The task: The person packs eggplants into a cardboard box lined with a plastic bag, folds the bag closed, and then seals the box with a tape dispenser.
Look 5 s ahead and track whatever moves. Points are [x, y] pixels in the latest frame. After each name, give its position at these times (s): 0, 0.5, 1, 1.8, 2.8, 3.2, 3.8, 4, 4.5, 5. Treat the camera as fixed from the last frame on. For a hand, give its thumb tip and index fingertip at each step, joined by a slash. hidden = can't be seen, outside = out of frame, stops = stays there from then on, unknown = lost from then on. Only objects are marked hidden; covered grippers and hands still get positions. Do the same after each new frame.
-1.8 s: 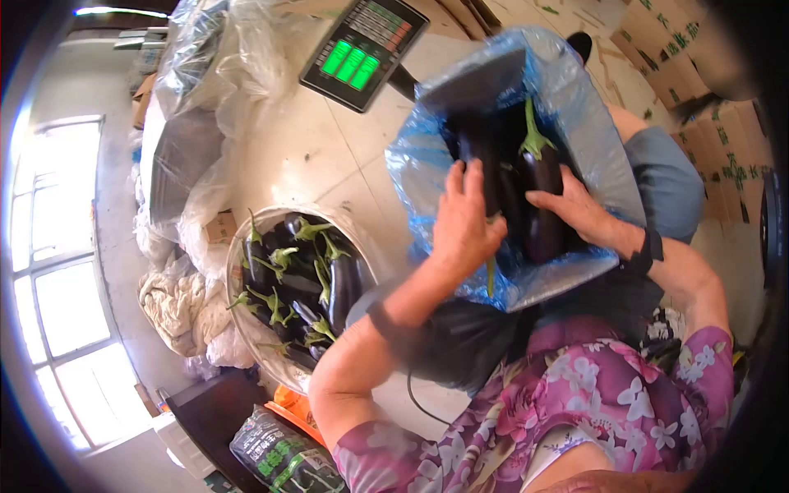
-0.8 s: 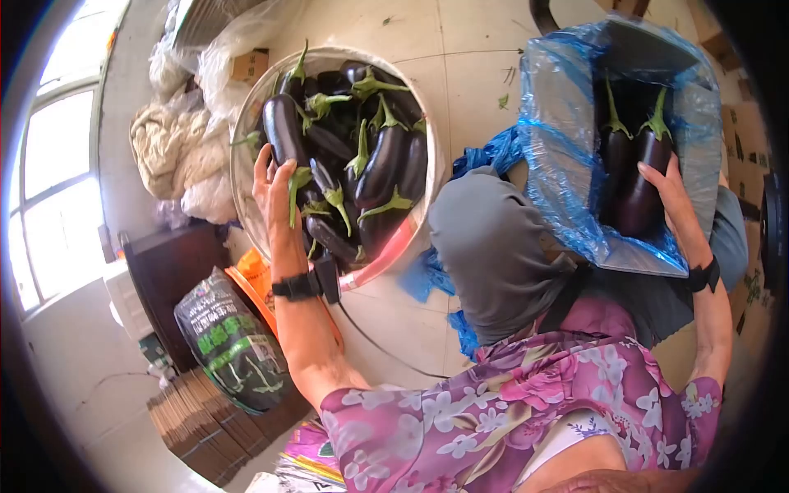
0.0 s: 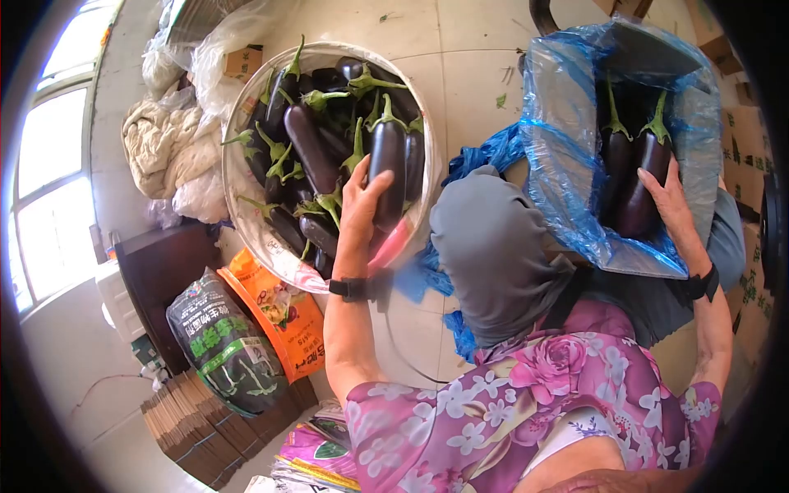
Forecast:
plump reddish-purple eggplant: [645, 185] [655, 185] [641, 185] [644, 188] [644, 192] [630, 192] [646, 196] [642, 213] [687, 189] [687, 189]
large dark long-stemmed eggplant: [387, 170] [534, 153] [626, 177] [616, 173] [649, 170] [645, 170] [626, 172] [623, 160] [648, 158] [666, 236]
left hand: [386, 173]/[378, 156] [518, 201]/[506, 133] [643, 189]/[606, 143] [628, 180]/[600, 139] [671, 190]/[626, 141] [667, 189]/[624, 141] [639, 178]/[611, 143] [629, 171]/[615, 142] [657, 177]/[637, 141] [619, 268]/[646, 198]
right hand: [644, 170]/[660, 143] [651, 177]/[686, 147] [629, 177]/[657, 125] [633, 149]/[636, 112] [633, 99]/[630, 108] [618, 115]/[623, 108] [635, 147]/[638, 122] [630, 154]/[638, 130] [642, 244]/[647, 162] [698, 266]/[670, 202]

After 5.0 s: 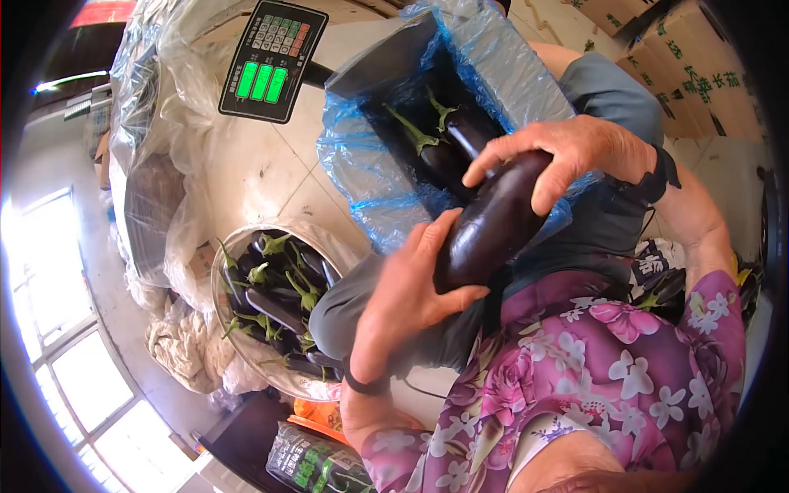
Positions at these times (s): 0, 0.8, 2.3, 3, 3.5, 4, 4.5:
plump reddish-purple eggplant: [476, 136] [505, 182] [498, 173] [503, 163] [508, 167] [519, 171] [510, 165]
large dark long-stemmed eggplant: [493, 222] [483, 108] [458, 94] [411, 132] [410, 133] [442, 128] [433, 114]
left hand: [471, 285]/[447, 208] [476, 113]/[444, 110] [469, 134]/[434, 109] [456, 190]/[407, 161] [457, 149]/[399, 137] [465, 164]/[423, 145] [468, 151]/[420, 131]
right hand: [543, 225]/[476, 183] [521, 193]/[515, 164] [516, 186]/[523, 172] [449, 116]/[446, 105] [449, 99]/[448, 84] [463, 94]/[463, 80] [457, 89]/[454, 68]

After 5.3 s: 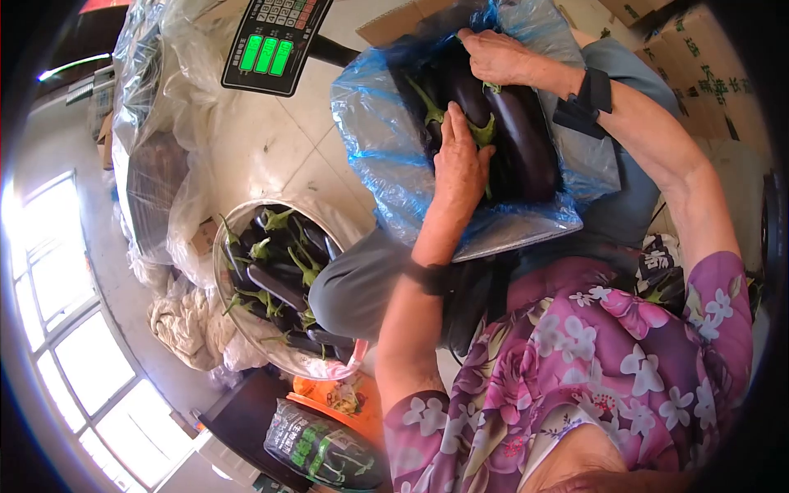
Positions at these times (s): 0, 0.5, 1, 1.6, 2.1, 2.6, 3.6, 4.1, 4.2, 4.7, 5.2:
plump reddish-purple eggplant: [525, 142] [521, 146] [527, 147] [524, 155] [524, 155] [524, 155] [524, 155] [524, 155] [524, 144] [488, 152] [420, 177]
glossy dark eggplant: [436, 139] [436, 139] [436, 139] [465, 156] [466, 161] [458, 158] [459, 166] [450, 132] [450, 132] [458, 141] [466, 150]
large dark long-stemmed eggplant: [464, 92] [462, 93] [467, 90] [475, 116] stops
left hand: [491, 148]/[454, 103] [492, 160]/[465, 104] [498, 156]/[481, 96] [446, 122]/[431, 103] [442, 110]/[421, 87] [412, 110]/[399, 95] [454, 130]/[450, 103] [516, 151]/[482, 117] [527, 151]/[484, 118] [505, 117]/[455, 77] [405, 134]/[401, 110]
right hand: [476, 58]/[473, 47] [476, 62]/[463, 26] [495, 70]/[495, 68] [485, 88]/[489, 73] [461, 101]/[470, 93] [431, 115]/[438, 104] [446, 64]/[466, 71] [485, 85]/[491, 62] [479, 83]/[485, 62] [449, 32]/[452, 36] [428, 108]/[443, 106]

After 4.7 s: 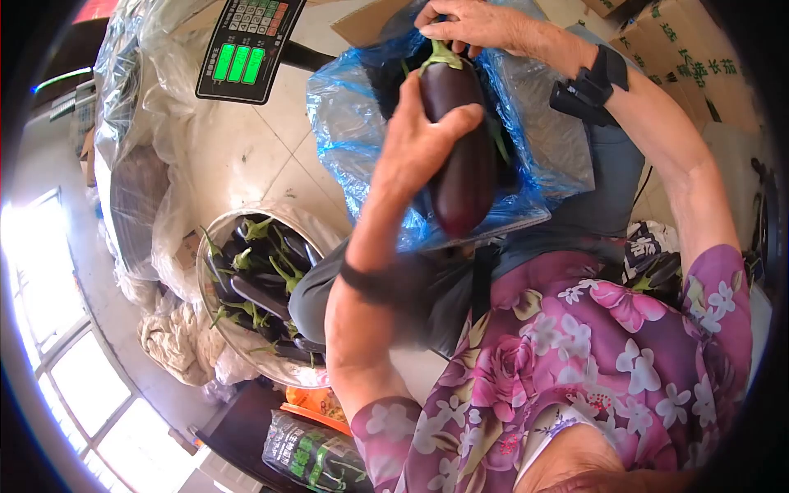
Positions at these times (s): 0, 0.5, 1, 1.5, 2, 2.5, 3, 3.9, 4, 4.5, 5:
plump reddish-purple eggplant: [457, 148] [383, 178] [377, 176] [371, 229] [438, 156] [434, 159] [425, 163] [401, 259] [405, 230] [438, 164] [442, 171]
glossy dark eggplant: [431, 140] [440, 149] [438, 159] [503, 111] [491, 129] [489, 137] [490, 139] [487, 145] [489, 141] [487, 144] [492, 139]
left hand: [476, 112]/[425, 74] [371, 135]/[369, 111] [384, 138]/[352, 108] [349, 193]/[351, 160] [449, 124]/[389, 85] [451, 130]/[417, 84] [428, 110]/[407, 88] [394, 208]/[379, 158] [410, 182]/[400, 142] [447, 128]/[419, 86] [445, 131]/[431, 91]
right hand: [417, 29]/[422, 33] [400, 108]/[415, 105] [401, 107]/[430, 110] outside/[498, 18] [443, 36]/[461, 53] [439, 49]/[462, 65] [437, 61]/[461, 70] [448, 76]/[466, 74] [449, 69]/[464, 69] [448, 64]/[461, 54] [469, 63]/[460, 33]

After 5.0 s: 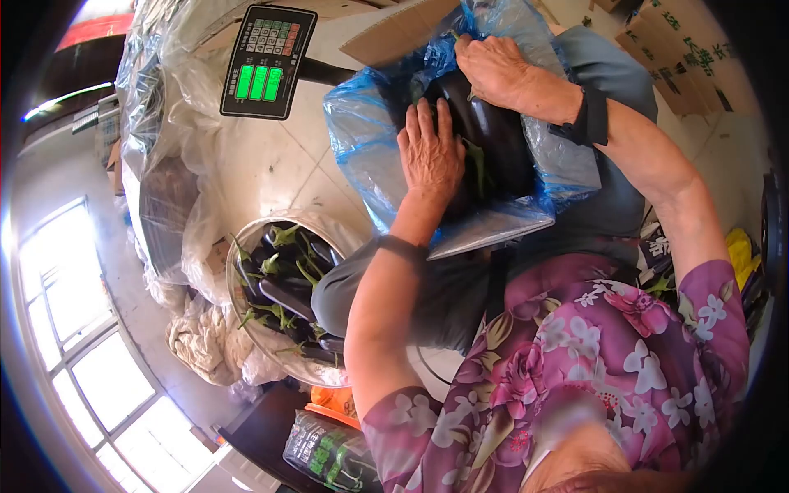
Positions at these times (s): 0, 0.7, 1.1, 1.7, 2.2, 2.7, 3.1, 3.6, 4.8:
plump reddish-purple eggplant: [452, 179] [434, 160] stops
glossy dark eggplant: [503, 145] [520, 145] [507, 139] stops
left hand: [458, 140]/[441, 102] [516, 122]/[474, 83] [473, 116]/[455, 95] [447, 182]/[436, 141] [457, 201]/[446, 152] [363, 122]/[359, 98] [356, 92]/[328, 77] [342, 69]/[340, 66] [320, 89]/[323, 99]
right hand: [475, 72]/[464, 43] [469, 70]/[470, 65] [520, 38]/[514, 14] [579, 47]/[576, 27] [574, 56]/[575, 34] [548, 68]/[549, 52] outside [478, 45]/[470, 42] [459, 108]/[467, 93]

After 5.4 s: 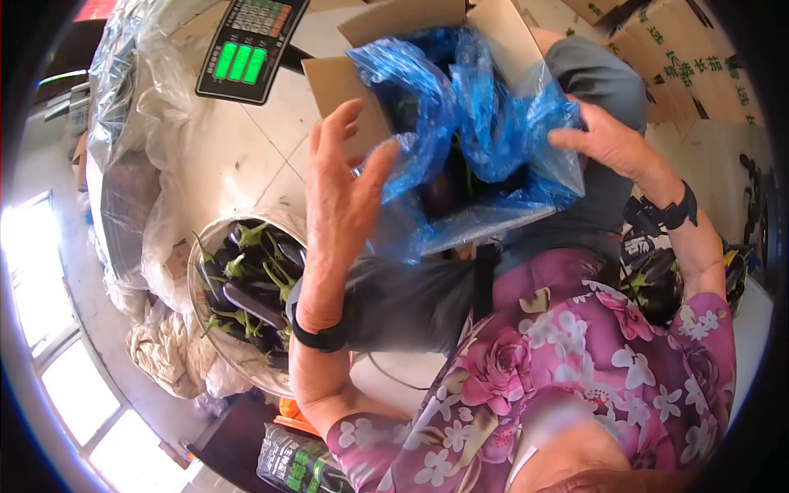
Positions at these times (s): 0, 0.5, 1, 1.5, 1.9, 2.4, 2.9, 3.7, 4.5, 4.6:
blue plastic liner bag: [466, 142] [456, 146] [455, 144] [462, 146] [448, 146] [459, 137] [442, 122] [454, 116] [461, 119] [462, 120]
left hand: [394, 147]/[360, 109] [397, 254]/[400, 240] [435, 133]/[432, 124] [435, 115]/[426, 97] [406, 105]/[393, 93] [436, 145]/[444, 116] [446, 128]/[450, 107] [420, 82]/[416, 72] [412, 56]/[410, 53] [412, 53]/[405, 49]
right hand: [552, 136]/[541, 114] [549, 218]/[563, 219] [533, 166]/[537, 185] [558, 216]/[577, 203] [524, 229]/[514, 206] [496, 107]/[483, 94] [451, 146]/[429, 101] [451, 29]/[451, 15] [437, 57]/[421, 44] [430, 78]/[426, 65]

